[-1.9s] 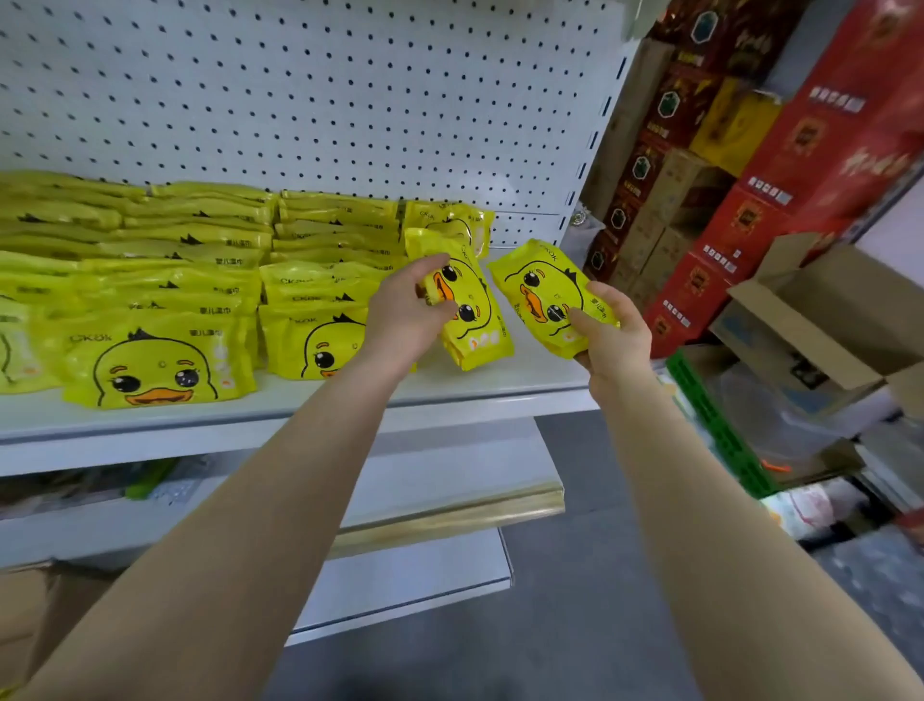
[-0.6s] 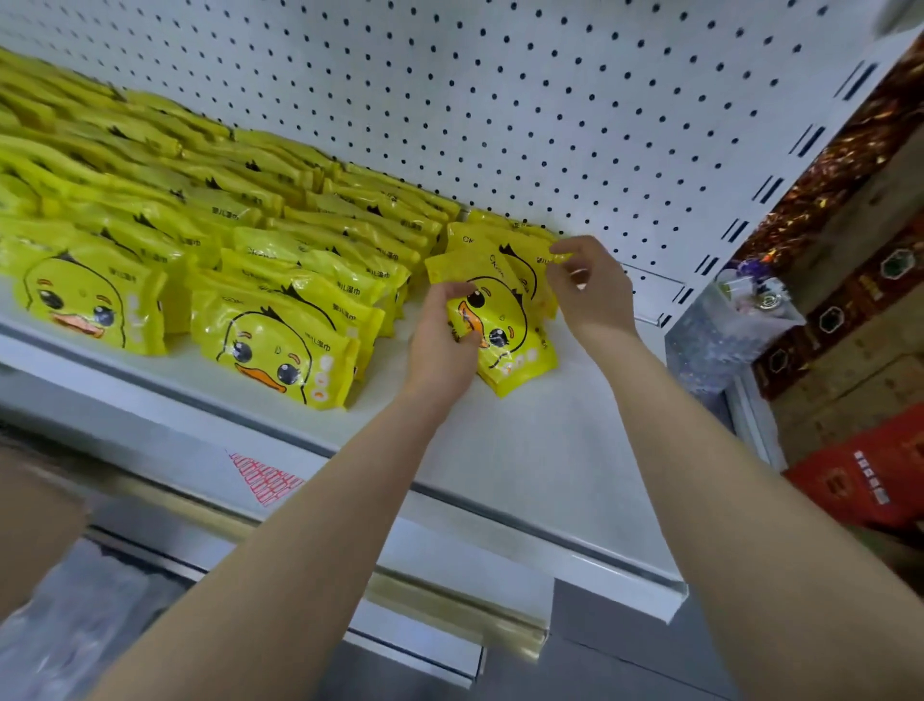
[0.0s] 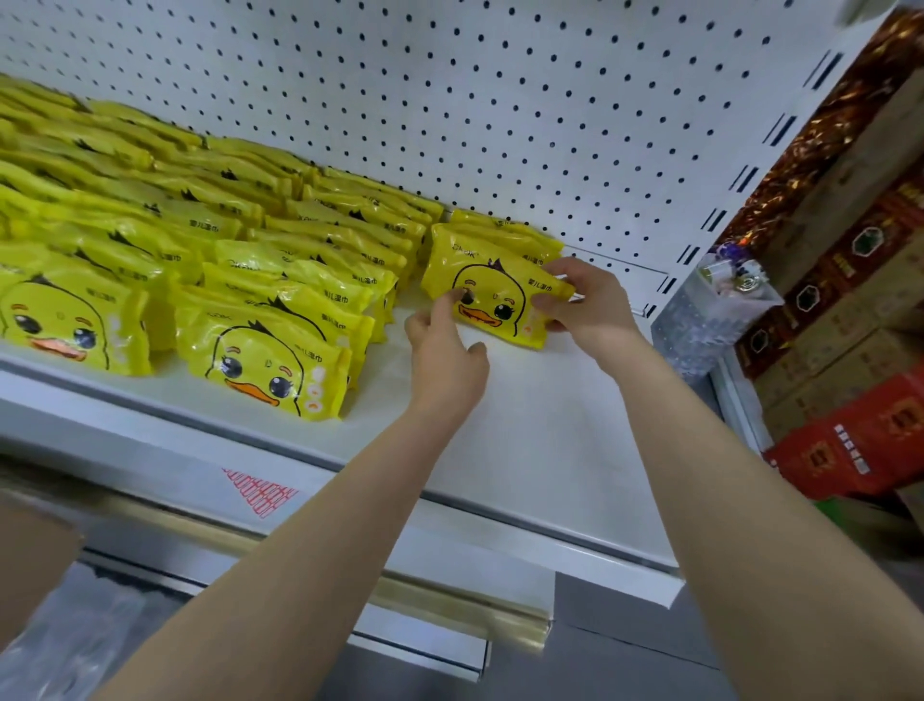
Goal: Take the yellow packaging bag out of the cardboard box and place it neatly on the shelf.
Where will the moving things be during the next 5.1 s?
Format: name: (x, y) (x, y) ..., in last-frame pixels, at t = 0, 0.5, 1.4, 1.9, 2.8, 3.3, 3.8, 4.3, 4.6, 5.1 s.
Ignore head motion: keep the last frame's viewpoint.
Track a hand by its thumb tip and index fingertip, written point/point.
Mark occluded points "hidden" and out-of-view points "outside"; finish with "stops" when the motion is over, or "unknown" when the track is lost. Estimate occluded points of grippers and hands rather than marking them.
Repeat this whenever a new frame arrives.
yellow duck-print bag: (494, 295) (490, 279) (475, 279) stops
left hand: (474, 345)/(463, 289) (473, 339)/(486, 276) (440, 337)/(466, 275) (156, 474)/(187, 401) outside outside outside outside outside outside
right hand: (537, 300)/(542, 272) (555, 289)/(539, 259) (526, 370)/(510, 315) (225, 538)/(225, 458) outside outside outside outside outside outside

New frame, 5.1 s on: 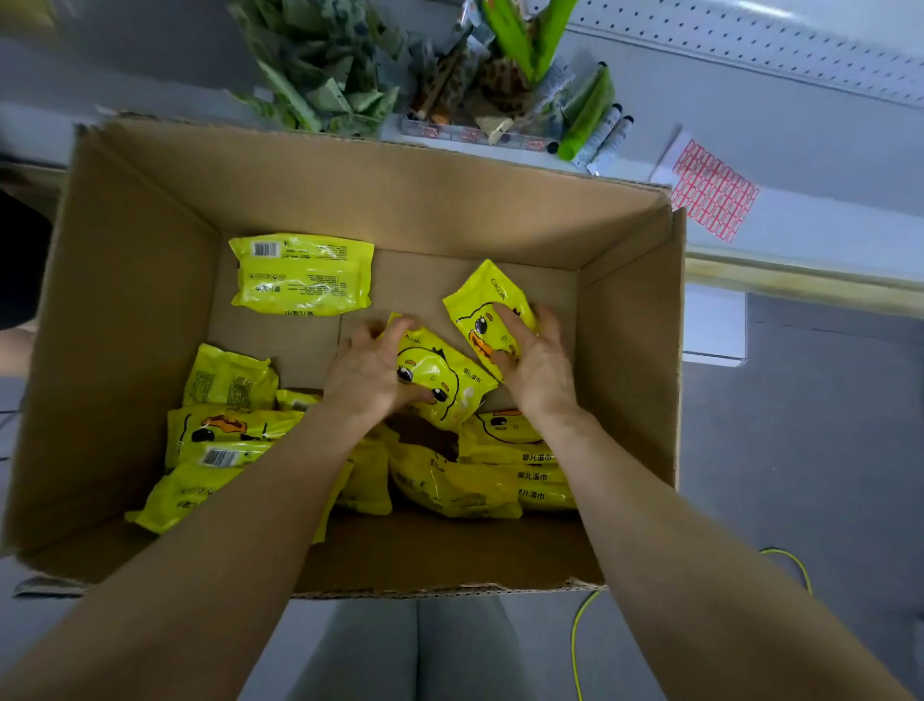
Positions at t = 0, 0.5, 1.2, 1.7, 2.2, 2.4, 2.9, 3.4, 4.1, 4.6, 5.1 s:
yellow duck-print bag: (437, 376) (415, 385) (569, 370) outside outside outside outside outside outside outside outside
yellow duck-print bag: (491, 317) (505, 351) outside outside outside outside outside outside outside outside hidden
left hand: (434, 398)/(414, 324) (393, 385)/(387, 327) (531, 361)/(541, 286) outside outside outside outside outside outside outside outside
right hand: (496, 352)/(498, 302) (513, 371)/(499, 322) (771, 375)/(780, 345) outside outside outside outside outside outside outside outside

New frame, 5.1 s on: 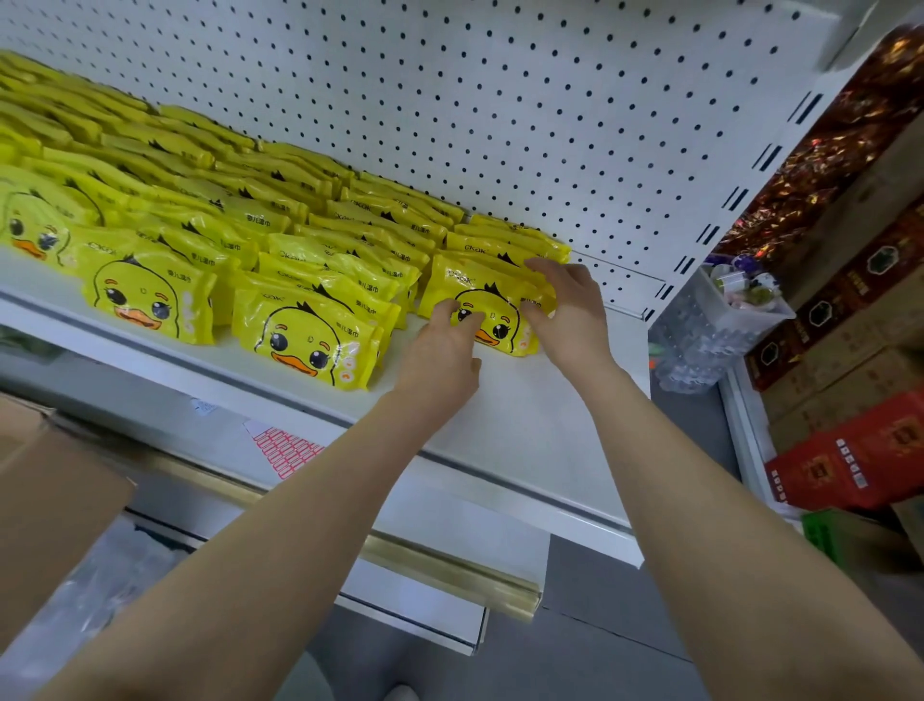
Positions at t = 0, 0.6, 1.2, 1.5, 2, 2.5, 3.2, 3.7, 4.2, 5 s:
left hand: (476, 356)/(480, 307) (307, 301)/(319, 275) outside outside outside outside outside outside outside outside
right hand: (524, 307)/(527, 265) (380, 283)/(364, 256) outside outside outside outside outside/(42, 471) outside outside/(17, 496) outside

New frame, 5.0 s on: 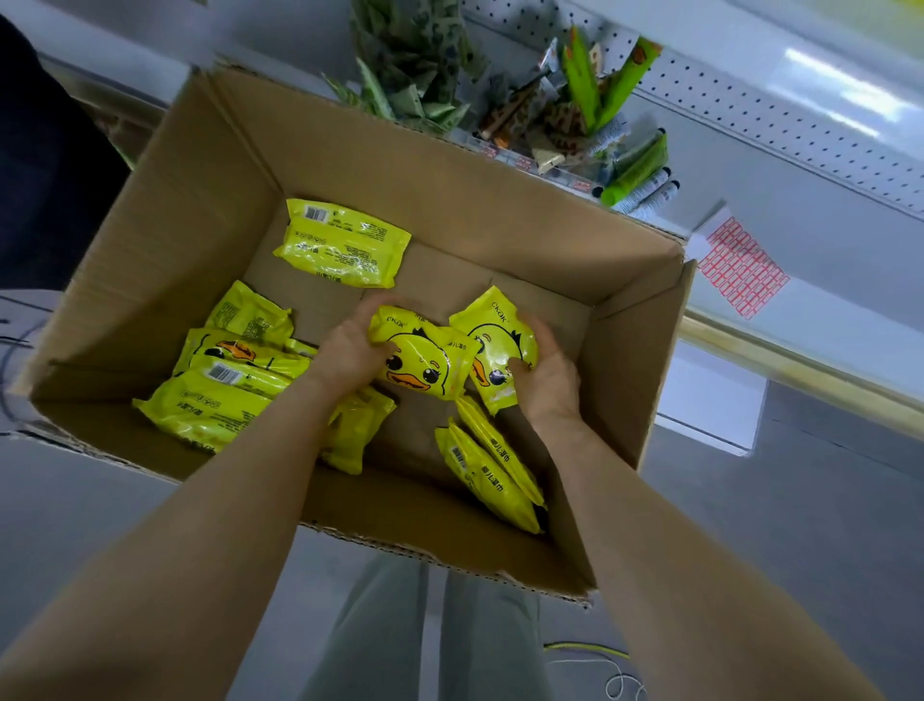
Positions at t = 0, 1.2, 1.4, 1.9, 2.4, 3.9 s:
yellow duck-print bag: (422, 354) (601, 356) (760, 385) outside outside outside
yellow duck-print bag: (495, 347) (816, 413) outside outside outside outside
left hand: (395, 345)/(397, 295) (583, 385)/(614, 296) (749, 419)/(798, 327) outside outside outside
right hand: (513, 363)/(516, 319) (782, 447)/(833, 399) outside outside outside outside

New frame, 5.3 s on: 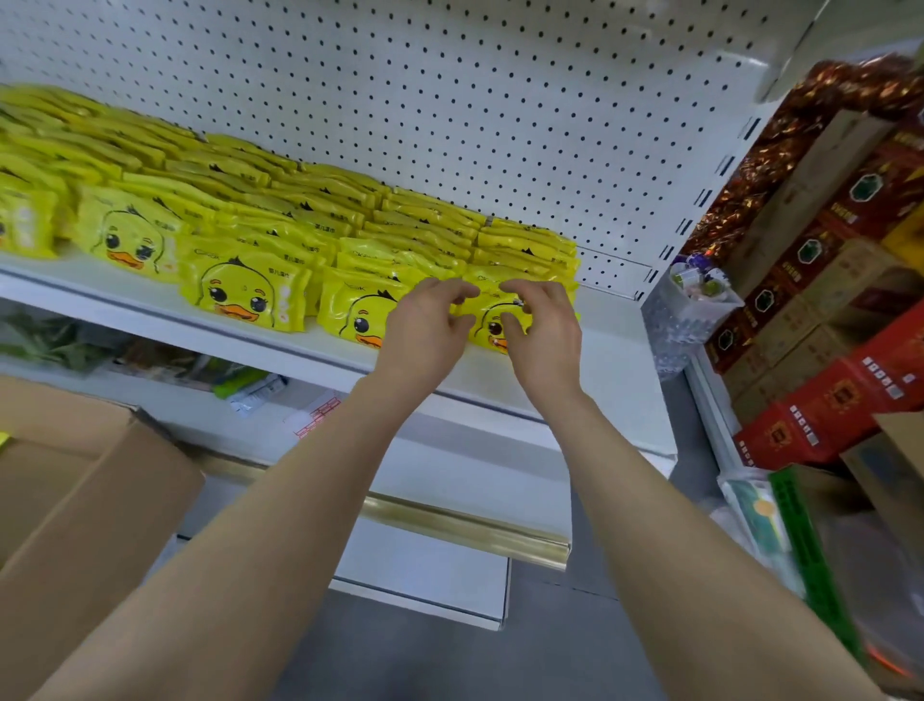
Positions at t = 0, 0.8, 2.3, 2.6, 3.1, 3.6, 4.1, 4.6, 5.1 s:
left hand: (467, 316)/(474, 289) outside outside outside outside outside outside outside outside
right hand: (510, 320)/(502, 287) outside outside outside (20, 506)/(66, 466) (21, 503)/(86, 447) (11, 529)/(26, 479) outside outside

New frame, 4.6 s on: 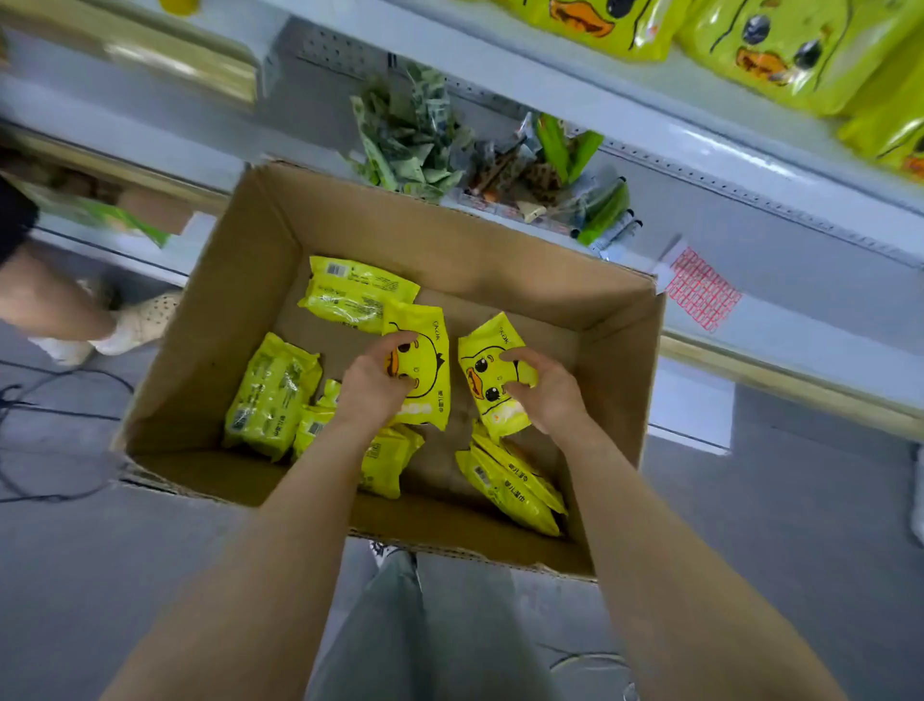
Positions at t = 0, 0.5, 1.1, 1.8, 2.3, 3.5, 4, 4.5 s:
yellow duck-print bag: (416, 363) (514, 369) outside outside outside outside outside outside
yellow duck-print bag: (497, 374) (634, 408) outside outside outside outside outside hidden
left hand: (411, 383)/(418, 335) (511, 397)/(514, 332) (897, 467)/outside outside outside outside outside outside
right hand: (506, 386)/(501, 354) (612, 414)/(622, 382) outside outside outside outside outside outside

